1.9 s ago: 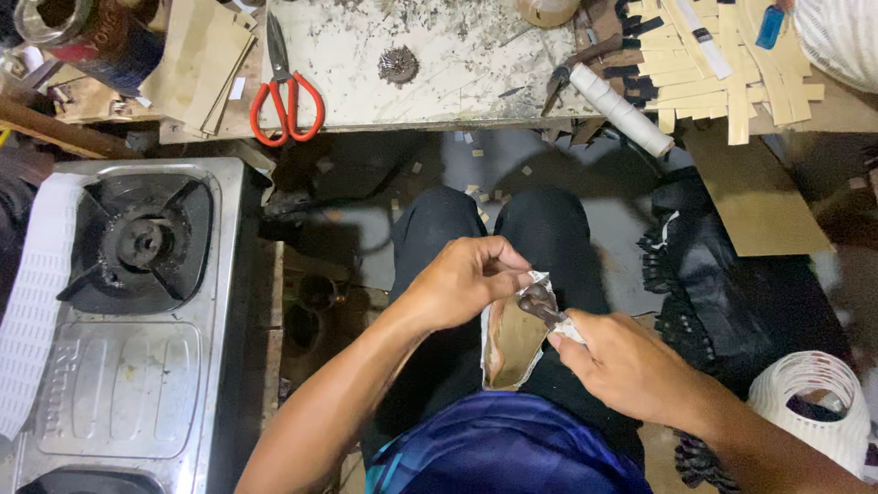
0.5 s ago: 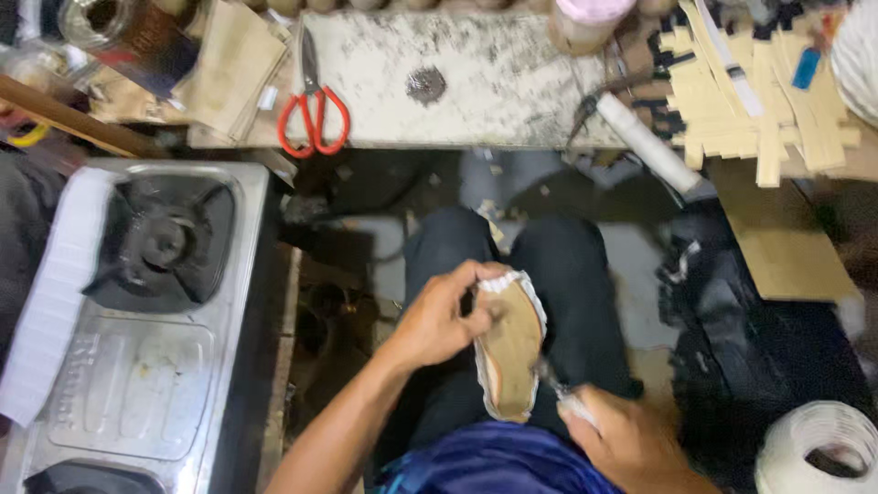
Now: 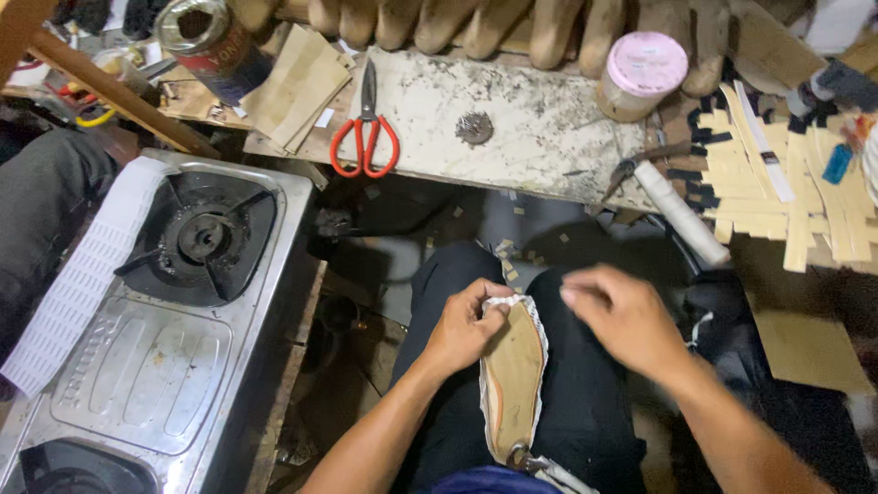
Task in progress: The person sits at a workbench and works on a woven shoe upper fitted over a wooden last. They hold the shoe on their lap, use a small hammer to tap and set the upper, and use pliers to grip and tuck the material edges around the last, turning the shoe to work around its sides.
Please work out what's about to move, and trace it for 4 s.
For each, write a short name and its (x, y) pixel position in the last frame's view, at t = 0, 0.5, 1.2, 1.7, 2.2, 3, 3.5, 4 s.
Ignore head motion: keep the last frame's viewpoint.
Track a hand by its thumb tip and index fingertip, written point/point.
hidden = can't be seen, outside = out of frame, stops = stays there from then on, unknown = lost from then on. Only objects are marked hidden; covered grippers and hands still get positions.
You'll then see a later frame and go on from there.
white woven shoe on wooden last: (513, 376) (502, 363) (504, 354) (498, 323) (499, 322) (497, 299) (494, 283) hidden
round clump of small nails: (473, 128) (473, 128) (472, 127) (470, 117) (475, 107) (477, 105) stops
left hand: (504, 306)/(512, 295) (489, 310)/(496, 299) (495, 310)/(503, 302) (493, 297)/(501, 287) (489, 298)/(500, 286) (491, 290)/(500, 280) (488, 283)/(498, 272) (486, 260)/(495, 252)
right hand: (569, 299)/(570, 284) (476, 123)/(485, 109) (464, 109)/(466, 99) (454, 92)/(459, 89) (471, 74)/(477, 76) (458, 113)/(468, 93) (463, 99)/(470, 88) (457, 86)/(465, 70)

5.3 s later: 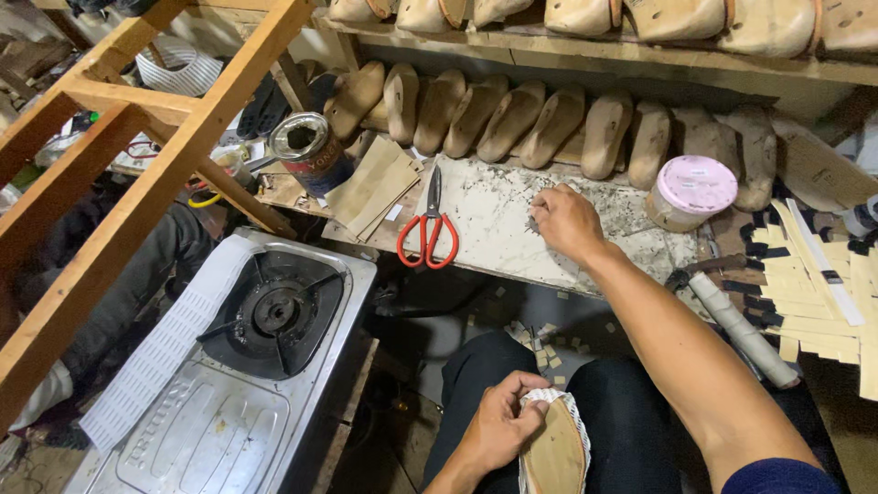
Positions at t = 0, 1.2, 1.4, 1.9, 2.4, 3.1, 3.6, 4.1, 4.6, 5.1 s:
white woven shoe on wooden last: (554, 446) (561, 458) (559, 461) (559, 487) (564, 489) (561, 485) (562, 484) outside (562, 491) (568, 481)
small hammer with white-wrapped handle: (731, 318) (731, 318) (731, 318) (731, 318) (731, 318) (715, 308) (726, 364) outside (644, 472) (706, 310)
left hand: (546, 402)/(548, 385) (556, 400)/(561, 386) (554, 400)/(558, 382) (548, 422)/(554, 399) (559, 423)/(562, 399) (553, 417)/(550, 413) (550, 413)/(549, 409) (570, 426)/(565, 425) (559, 417)/(553, 408) (555, 422)/(556, 393)
right hand: (519, 197)/(523, 196) (543, 191)/(543, 194) (538, 191)/(540, 195) (566, 422)/(569, 421) (570, 419)/(574, 412) (676, 315)/(703, 305) (711, 388)/(712, 371) outside (649, 487)/(639, 482) (687, 312)/(690, 276)

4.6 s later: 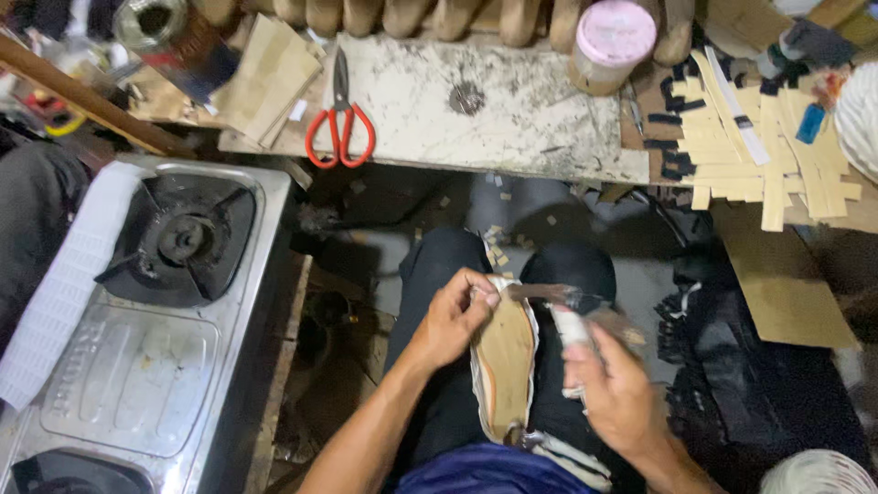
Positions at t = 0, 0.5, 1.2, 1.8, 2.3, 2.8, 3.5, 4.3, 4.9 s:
white woven shoe on wooden last: (503, 361) (508, 352) (463, 286) (532, 350) (514, 384) (541, 409) (536, 420) (518, 304) (511, 326)
pliers with white-wrapped handles: (546, 446) (546, 446) (614, 424) (605, 452) (597, 476) (597, 476) (597, 476) (581, 482) (608, 369)
small hammer with white-wrapped handle: (576, 332) (631, 171) (650, 193) stops
left hand: (496, 298)/(492, 291) (492, 301)/(493, 276) (421, 251)/(419, 229) (463, 285)/(459, 248) (487, 347)/(493, 313) (510, 383)/(507, 376) (498, 370)/(519, 360) (545, 356)/(539, 308) (549, 351)/(550, 327)
right hand: (578, 342)/(571, 340) (612, 175)/(614, 136) (567, 428)/(565, 395) (567, 401)/(551, 367) (582, 399)/(574, 355) (588, 394)/(582, 370) (588, 392)/(588, 390) outside/(581, 446) (608, 397)/(601, 386)

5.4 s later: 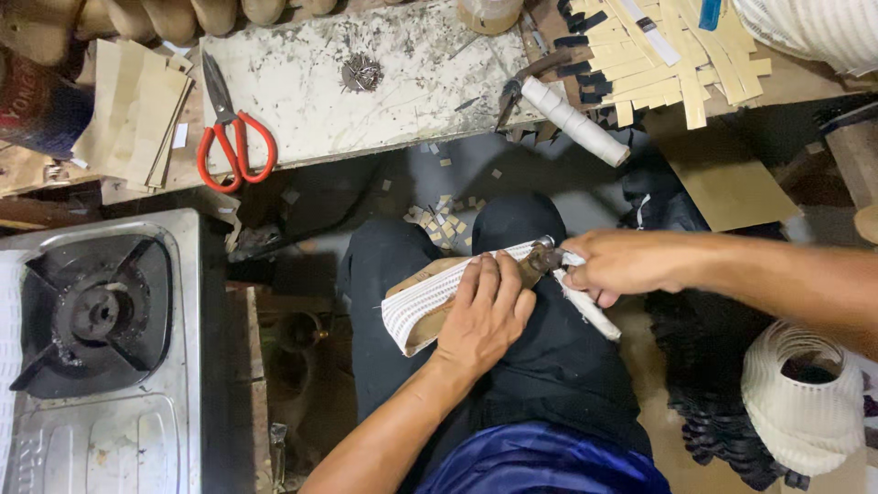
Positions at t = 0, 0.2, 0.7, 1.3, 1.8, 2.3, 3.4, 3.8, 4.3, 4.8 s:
white woven shoe on wooden last: (460, 292) (461, 293) (455, 282) (458, 278) (463, 277) (458, 269) (455, 250) (465, 266) (467, 263) (467, 252)
pliers with white-wrapped handles: (567, 272) (566, 268) (544, 269) (558, 259) (605, 265) (562, 272) (458, 328) (484, 349) (472, 343) (459, 328)
left hand: (518, 304)/(511, 281) (522, 303)/(514, 281) (506, 285)/(504, 269) (505, 297)/(500, 277) (506, 296)/(501, 275) (511, 291)/(506, 268) (407, 311)/(398, 286) (439, 332)/(432, 315) (440, 329)/(429, 307) (429, 310)/(430, 277)
right hand: (563, 281)/(563, 282) (557, 276)/(559, 281) (537, 279)/(539, 260) (553, 284)/(559, 271) (566, 259)/(565, 257) (540, 287)/(543, 290) (463, 345)/(445, 330) (490, 366)/(473, 340) (475, 347)/(470, 319) (479, 342)/(473, 312)

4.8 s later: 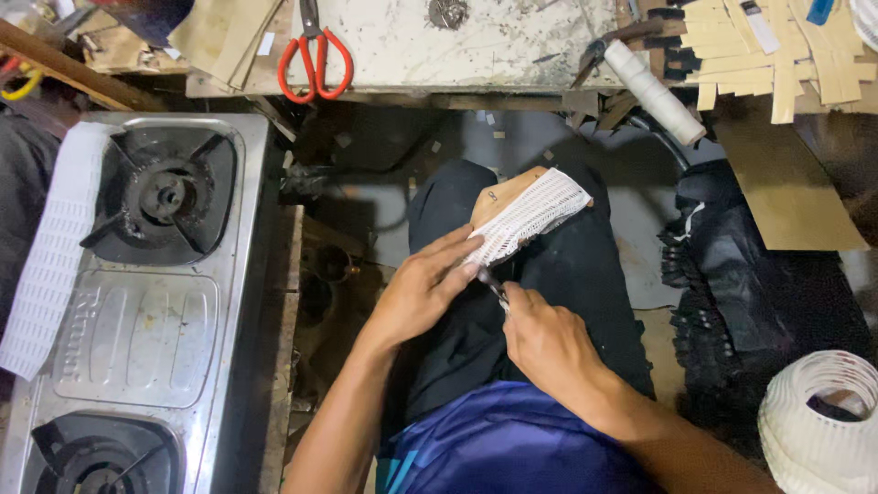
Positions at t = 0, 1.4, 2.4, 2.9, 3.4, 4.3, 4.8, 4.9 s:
white woven shoe on wooden last: (521, 222) (519, 221) (529, 226) (529, 225) (528, 233) (523, 238) stops
pliers with white-wrapped handles: (499, 294) (511, 290) (536, 300) (524, 293) (538, 296) (532, 296) (568, 289) (577, 273)
left hand: (471, 271)/(479, 240) (470, 267)/(479, 236) (488, 279)/(499, 246) (502, 260)/(509, 231) (490, 286)/(513, 238) (505, 264)/(519, 227) (498, 273)/(523, 232) (500, 271)/(522, 230)
right hand: (511, 316)/(511, 285) (508, 296)/(507, 273) (534, 315)/(526, 296) (526, 304)/(522, 276) (537, 311)/(521, 296) (530, 310)/(524, 302) (567, 290)/(555, 282) (569, 292)/(561, 291)

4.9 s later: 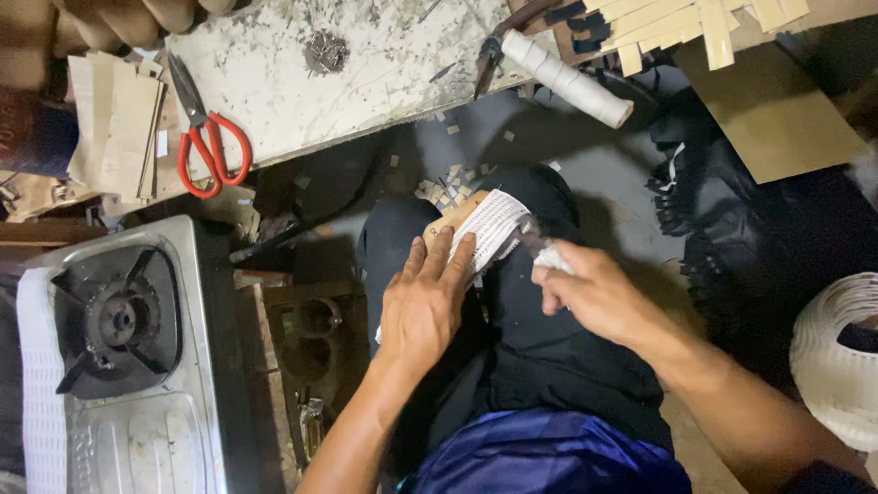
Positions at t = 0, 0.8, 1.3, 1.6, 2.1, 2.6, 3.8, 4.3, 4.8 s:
white woven shoe on wooden last: (471, 243) (471, 240) (474, 240) (473, 240) (474, 239) (474, 241) (478, 231) (457, 238) (457, 229)
pliers with white-wrapped handles: (546, 254) (524, 272) (527, 273) (520, 280) (512, 286) (538, 266) (516, 259) (519, 282) (487, 279)
left hand: (457, 281)/(467, 235) (460, 281)/(467, 231) (461, 278)/(466, 235) (461, 282)/(467, 236) (471, 270)/(470, 233) (472, 270)/(476, 222) (470, 259)/(470, 218) (416, 302)/(404, 258) (418, 295)/(404, 249)
right hand: (541, 277)/(536, 276) (527, 292)/(513, 260) (529, 290)/(520, 264) (527, 299)/(509, 261) (520, 300)/(512, 271) (541, 282)/(536, 252) (517, 274)/(531, 273) (497, 286)/(499, 274) (480, 292)/(495, 292)

